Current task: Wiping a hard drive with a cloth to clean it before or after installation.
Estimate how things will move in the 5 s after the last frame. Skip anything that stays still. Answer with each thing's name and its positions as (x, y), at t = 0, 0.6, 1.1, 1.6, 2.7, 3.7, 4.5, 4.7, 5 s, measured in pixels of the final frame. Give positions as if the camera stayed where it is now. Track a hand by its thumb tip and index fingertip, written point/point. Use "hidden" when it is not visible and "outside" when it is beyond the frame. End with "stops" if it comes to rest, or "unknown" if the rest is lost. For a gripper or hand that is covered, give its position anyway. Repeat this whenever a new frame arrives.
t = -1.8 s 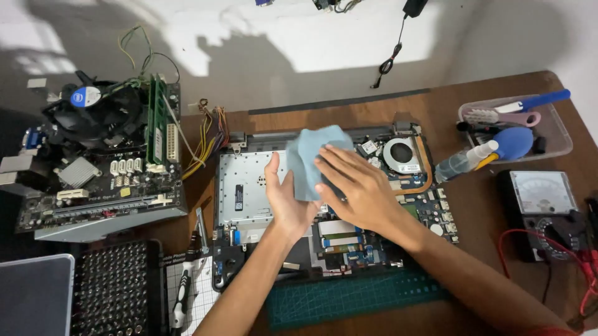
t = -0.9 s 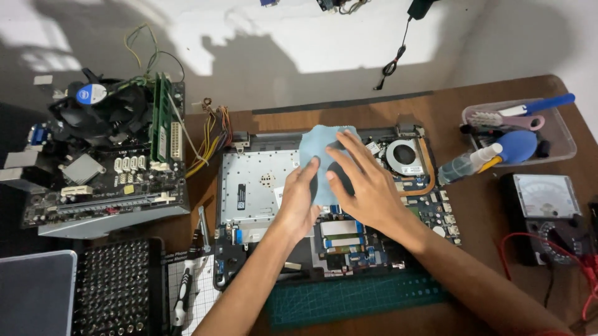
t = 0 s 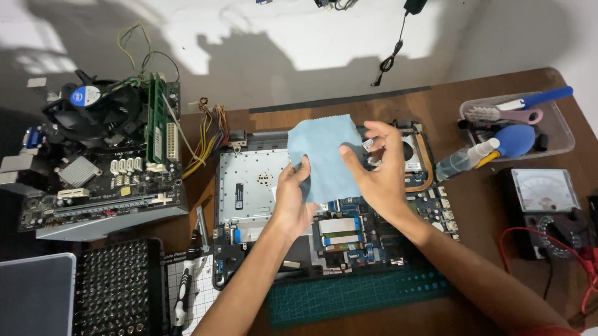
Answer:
light blue cleaning cloth: (324, 157) (324, 159) (331, 160) (330, 160) (306, 170) (324, 173) (314, 167) (312, 163) (322, 160)
left hand: (308, 154)/(310, 155) (308, 152)/(310, 153) (313, 157)/(314, 151) (306, 160)/(321, 155) (269, 152)/(329, 145) (268, 155)/(317, 155) (278, 157)/(311, 156) (281, 154)/(313, 153) (287, 154)/(317, 154)
right hand: (345, 149)/(370, 125) (345, 150)/(356, 131) (351, 147)/(360, 133) (349, 147)/(360, 139) (302, 233)/(292, 182) (328, 188)/(315, 174) (337, 182)/(314, 173) (337, 172)/(316, 166) (326, 172)/(328, 166)

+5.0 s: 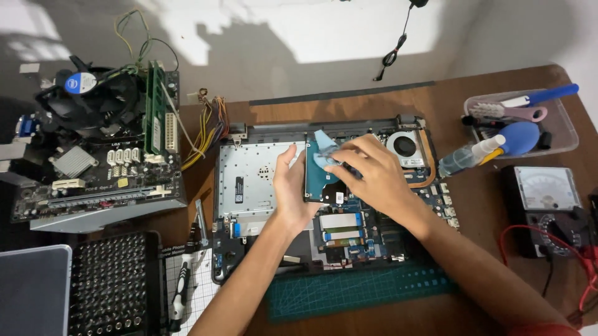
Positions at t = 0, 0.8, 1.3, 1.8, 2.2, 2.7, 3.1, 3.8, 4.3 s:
light blue cleaning cloth: (326, 152) (340, 155) (324, 166) (327, 164) (323, 168) (328, 174) (324, 165) (328, 152) (328, 149)
left hand: (290, 146)/(320, 146) (294, 146)/(323, 149) (290, 143)/(321, 149) (288, 149)/(315, 150) (291, 143)/(322, 146) (289, 145)/(326, 147) (291, 148)/(330, 147) (294, 149)/(333, 154) (296, 146)/(335, 150)
right hand: (329, 164)/(332, 158) (339, 152)/(336, 146) (328, 168)/(318, 164) (333, 166)/(324, 156) (335, 171)/(315, 162) (337, 159)/(326, 159) (343, 159)/(323, 155) (339, 158)/(335, 148) (341, 159)/(323, 159)

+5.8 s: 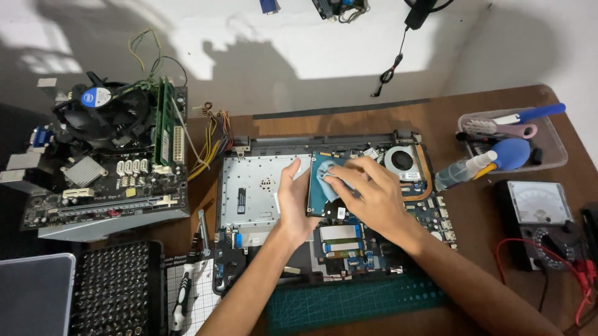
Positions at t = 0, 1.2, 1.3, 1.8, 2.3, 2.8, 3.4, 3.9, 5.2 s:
light blue cleaning cloth: (327, 179) (321, 184) (316, 179) (314, 178) (324, 186) (321, 184) (325, 181) (320, 164) (325, 175)
right hand: (329, 175)/(330, 173) (320, 193)/(319, 187) (324, 187)/(318, 183) (334, 186)/(306, 185) (328, 190)/(322, 185) (322, 195)/(317, 179) (328, 187)/(317, 179) (328, 178)/(315, 168) (342, 177)/(319, 177)

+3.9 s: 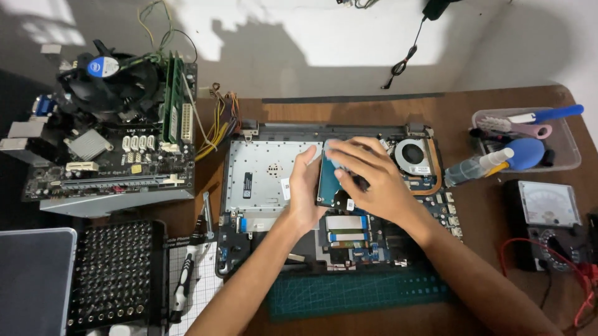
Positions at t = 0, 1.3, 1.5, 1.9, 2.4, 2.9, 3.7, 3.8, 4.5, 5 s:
light blue cleaning cloth: (331, 151) (336, 163) (335, 161) (327, 166) (329, 170) (327, 162) (339, 164) (335, 164) (340, 163) (341, 161)
right hand: (338, 167)/(326, 155) (353, 166)/(329, 164) (354, 163)/(328, 168) (338, 172)/(326, 173) (337, 174)/(331, 173) (339, 167)/(330, 168) (348, 160)/(337, 153) (343, 167)/(333, 159) (338, 163)/(337, 157) (347, 155)/(339, 151)

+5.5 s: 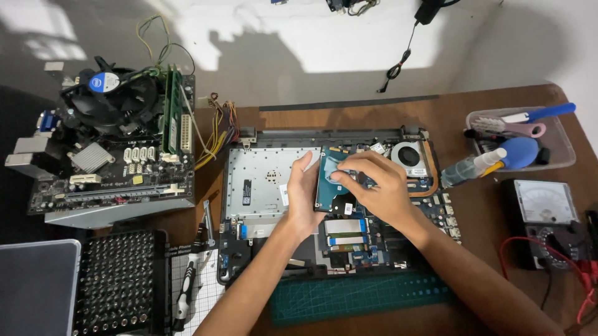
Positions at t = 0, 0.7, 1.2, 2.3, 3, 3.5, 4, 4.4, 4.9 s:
right hand: (334, 169)/(335, 165) (341, 175)/(331, 170) (335, 178)/(340, 175) (350, 172)/(336, 171) (345, 176)/(331, 171) (340, 180)/(327, 172) (332, 178)/(326, 166) (331, 177)/(324, 170) (341, 173)/(326, 175)

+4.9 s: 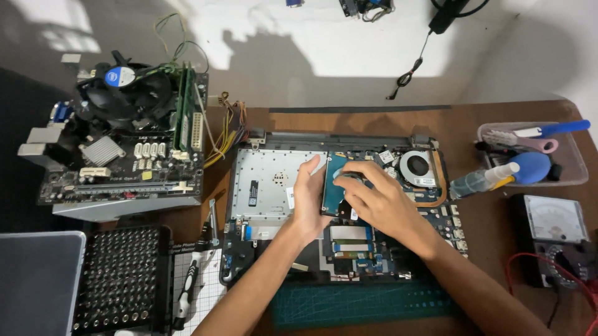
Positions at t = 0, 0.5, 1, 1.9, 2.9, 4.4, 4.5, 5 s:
light blue cleaning cloth: (342, 177) (349, 174) (348, 172) (355, 184) (348, 184) (346, 176) (346, 182) (347, 175)
left hand: (311, 155)/(349, 161) (312, 154)/(349, 156) (311, 156)/(347, 158) (312, 158)/(347, 159) (312, 156)/(347, 160) (309, 157)/(346, 165) (314, 161)/(346, 166) (323, 160)/(349, 168)
right hand: (349, 180)/(335, 181) (358, 175)/(342, 172) (362, 170)/(345, 177) (353, 194)/(340, 167) (358, 172)/(352, 165) (358, 209)/(353, 189) (362, 199)/(355, 186) (360, 184)/(359, 180)

